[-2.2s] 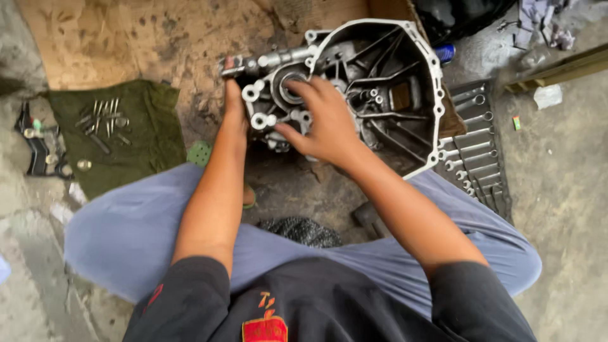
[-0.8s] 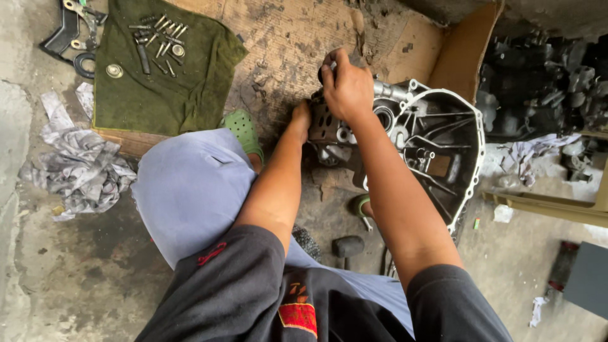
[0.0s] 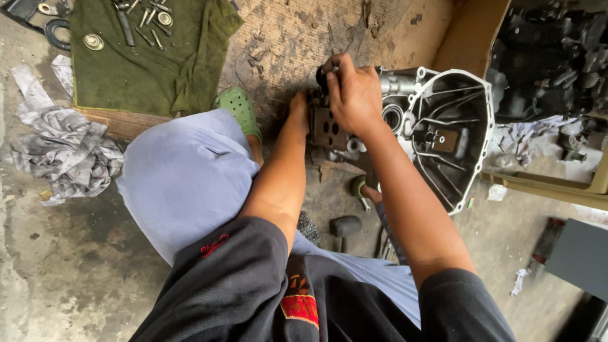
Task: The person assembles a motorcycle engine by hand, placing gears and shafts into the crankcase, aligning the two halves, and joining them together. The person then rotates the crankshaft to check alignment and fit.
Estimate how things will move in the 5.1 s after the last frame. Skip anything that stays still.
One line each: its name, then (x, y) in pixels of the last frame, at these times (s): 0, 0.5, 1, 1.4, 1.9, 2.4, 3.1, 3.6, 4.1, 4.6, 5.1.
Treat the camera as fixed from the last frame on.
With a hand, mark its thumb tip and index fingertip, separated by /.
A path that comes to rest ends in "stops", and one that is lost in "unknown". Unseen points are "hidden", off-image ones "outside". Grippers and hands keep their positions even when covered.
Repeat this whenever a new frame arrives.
silver aluminium crankcase assembly: (409, 131) (409, 130) (411, 128) (419, 141) (413, 133) (403, 131) (399, 128) (405, 119) (409, 122) (409, 130) (414, 131)
left hand: (309, 82)/(325, 84) (307, 79)/(325, 79) (307, 72)/(328, 73) (320, 73)/(339, 72) (311, 65)/(330, 70) (304, 53)/(327, 57) (305, 48)/(327, 57) (317, 42)/(336, 60) (317, 40)/(333, 68) (310, 93)/(316, 114) (350, 82)/(348, 95)
right hand: (331, 72)/(332, 64) (334, 61)/(335, 51) (334, 56)/(338, 44) (360, 70)/(370, 54) (332, 60)/(338, 46) (498, 149)/(518, 142) (458, 185)/(458, 187) (459, 178)/(457, 182) (460, 167)/(460, 171) (474, 139)/(475, 142) (464, 173)/(461, 175)

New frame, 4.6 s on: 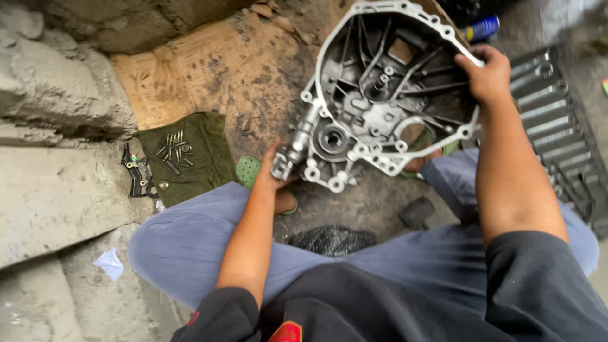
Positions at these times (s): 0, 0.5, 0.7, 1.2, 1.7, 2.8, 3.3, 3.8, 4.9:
silver aluminium crankcase assembly: (378, 100) (379, 98) (378, 100) (367, 99) (361, 85) (357, 75) (340, 73) (337, 65) (332, 65)
left hand: (276, 137)/(299, 145) (289, 110)/(300, 118) (284, 107)/(296, 118) (310, 144)/(333, 148) (250, 72)/(257, 82) (296, 31)/(276, 41) (261, 55)/(248, 66) (258, 49)/(243, 59) (249, 65)/(239, 70)
right hand: (457, 54)/(467, 52) (476, 89)/(485, 92) (465, 102)/(471, 104) (429, 24)/(437, 14) outside (444, 88)/(452, 84) (426, 26)/(435, 20) (450, 30)/(465, 20) (483, 82)/(451, 80)

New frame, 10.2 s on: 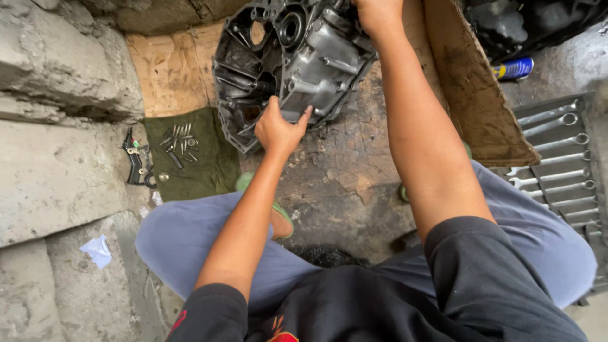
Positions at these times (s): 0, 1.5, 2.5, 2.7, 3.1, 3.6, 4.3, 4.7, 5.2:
silver aluminium crankcase assembly: (290, 68) (292, 70) (349, 91) (354, 89) (372, 81) (360, 81) (336, 50) (322, 51) (294, 59)
left hand: (311, 108)/(282, 108) (324, 118)/(298, 111) (372, 173)/(367, 160) (374, 172)/(369, 160) (390, 161)/(387, 148) (388, 160)/(375, 145) (354, 121)/(331, 106) (350, 113)/(321, 106) (331, 106)/(299, 109)

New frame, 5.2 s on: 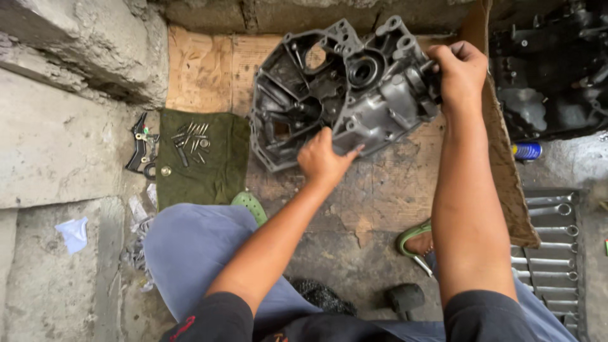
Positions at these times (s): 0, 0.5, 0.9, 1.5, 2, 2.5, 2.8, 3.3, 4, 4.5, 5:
silver aluminium crankcase assembly: (340, 95) (338, 101) (327, 101) (295, 101) (289, 105) (318, 117) (317, 121) (314, 134) (316, 128) (311, 130) (302, 136)
left hand: (363, 147)/(331, 141) (362, 151)/(334, 149) (349, 145)/(317, 145) (304, 139)/(269, 133) (297, 140)/(251, 123) (333, 139)/(259, 110) (333, 128)/(261, 123) (328, 146)/(261, 148) (331, 136)/(260, 127) (331, 153)/(268, 142) (334, 170)/(271, 153)
right hand: (435, 48)/(440, 60) (434, 48)/(438, 58) (403, 36)/(414, 48) (309, 32)/(326, 39) (288, 40)/(309, 44) (254, 68)/(275, 66) (254, 85)/(272, 80) (253, 116)/(269, 116) (249, 111)/(265, 117) (390, 113)/(376, 119) (359, 118)/(347, 123)

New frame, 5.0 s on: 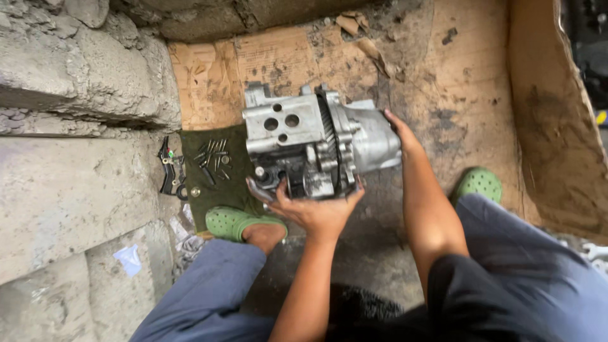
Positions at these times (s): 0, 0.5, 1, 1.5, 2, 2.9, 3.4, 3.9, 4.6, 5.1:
silver aluminium crankcase assembly: (318, 143) (280, 149) (219, 153) (201, 168) (208, 177) (244, 150) (285, 152) (283, 157) (345, 159) (343, 171)
left hand: (357, 183)/(282, 180) (288, 187)/(209, 200) (174, 187)/(113, 192) (144, 207)/(107, 198) (118, 135)/(104, 133) (230, 34)/(203, 21) (313, 70)/(289, 13) (227, 163)/(194, 117) (311, 151)/(271, 107) (347, 263)/(333, 264)
right hand: (384, 105)/(371, 110) (372, 107)/(365, 113) (308, 95)/(329, 94) (281, 143)/(293, 117) (278, 226)/(301, 202) (250, 275)/(275, 234) (339, 80)/(366, 67) (363, 75)/(371, 74) (433, 134)/(407, 126) (424, 156)/(401, 151)

